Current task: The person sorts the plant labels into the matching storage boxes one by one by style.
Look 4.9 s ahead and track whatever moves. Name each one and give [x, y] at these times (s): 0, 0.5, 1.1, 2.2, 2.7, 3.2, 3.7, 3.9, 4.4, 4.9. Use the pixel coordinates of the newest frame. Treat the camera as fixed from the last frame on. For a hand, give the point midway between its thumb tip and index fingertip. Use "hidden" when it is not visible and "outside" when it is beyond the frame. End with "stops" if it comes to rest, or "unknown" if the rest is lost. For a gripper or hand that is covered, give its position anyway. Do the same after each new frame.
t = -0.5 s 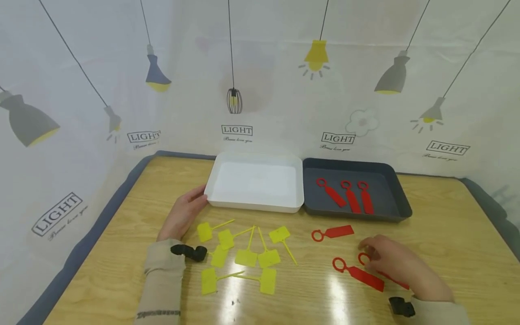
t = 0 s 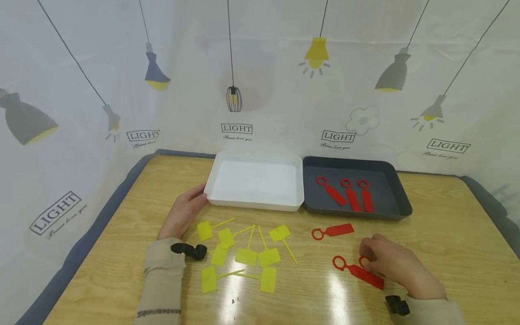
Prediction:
red plant label with ring: [366, 264] [364, 262] [367, 264] [384, 284] [376, 275] [380, 269] [382, 264] [372, 259] [370, 253] [365, 240]
right hand: [358, 259] [359, 262] [360, 259] [359, 257] [358, 244] [367, 237] [374, 234] [377, 233] [377, 232] [380, 226]

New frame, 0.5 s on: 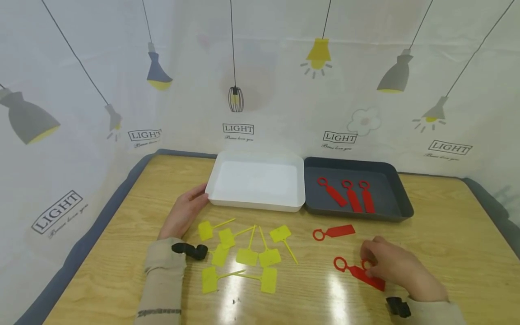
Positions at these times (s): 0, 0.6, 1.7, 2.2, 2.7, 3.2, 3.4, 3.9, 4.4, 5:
red plant label with ring: [368, 265] [371, 266] [388, 286] [381, 277] [385, 271] [386, 266] [376, 261] [375, 255] [370, 242] [362, 230]
right hand: [360, 263] [361, 260] [360, 259] [359, 245] [368, 238] [376, 235] [378, 234] [379, 233] [381, 227] [377, 220]

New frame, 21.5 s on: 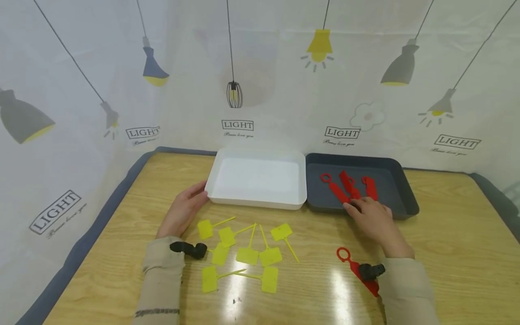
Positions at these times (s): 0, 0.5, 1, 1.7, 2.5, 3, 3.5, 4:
right hand: [343, 201] [343, 201] [342, 201] [341, 202] [354, 190] [353, 199] [349, 210] [343, 225]

